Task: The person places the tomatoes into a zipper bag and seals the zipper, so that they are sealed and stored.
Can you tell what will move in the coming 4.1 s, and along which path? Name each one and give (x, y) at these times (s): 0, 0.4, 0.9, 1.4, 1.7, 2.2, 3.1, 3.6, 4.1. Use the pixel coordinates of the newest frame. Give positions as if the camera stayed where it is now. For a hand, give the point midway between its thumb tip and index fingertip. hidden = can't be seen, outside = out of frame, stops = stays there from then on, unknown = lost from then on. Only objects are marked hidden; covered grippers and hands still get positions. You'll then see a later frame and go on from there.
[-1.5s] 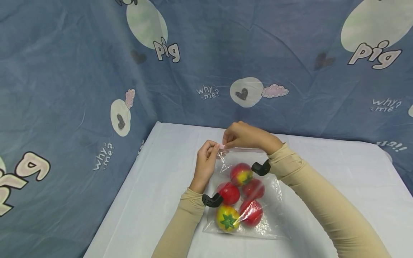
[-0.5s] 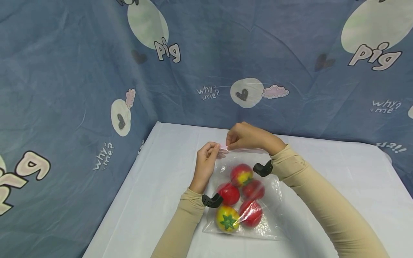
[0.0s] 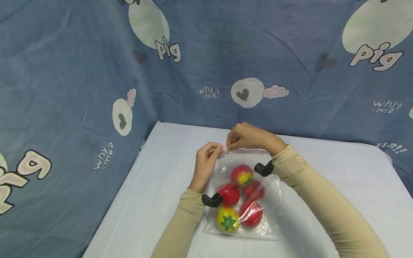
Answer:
left hand: (217, 147) (216, 146) (215, 146) (214, 145) (213, 145) (213, 145) (211, 144) stops
right hand: (223, 149) (225, 149) (227, 149) (230, 149) (232, 150) (235, 150) (240, 151) (243, 152) (246, 152)

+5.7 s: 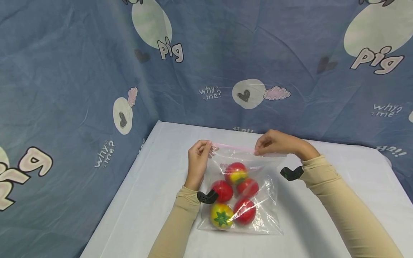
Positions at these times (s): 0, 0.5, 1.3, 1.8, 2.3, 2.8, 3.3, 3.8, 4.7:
right hand: (250, 155) (252, 155) (257, 155) (261, 156) (264, 156) (269, 157) (274, 157) (277, 158) (272, 160)

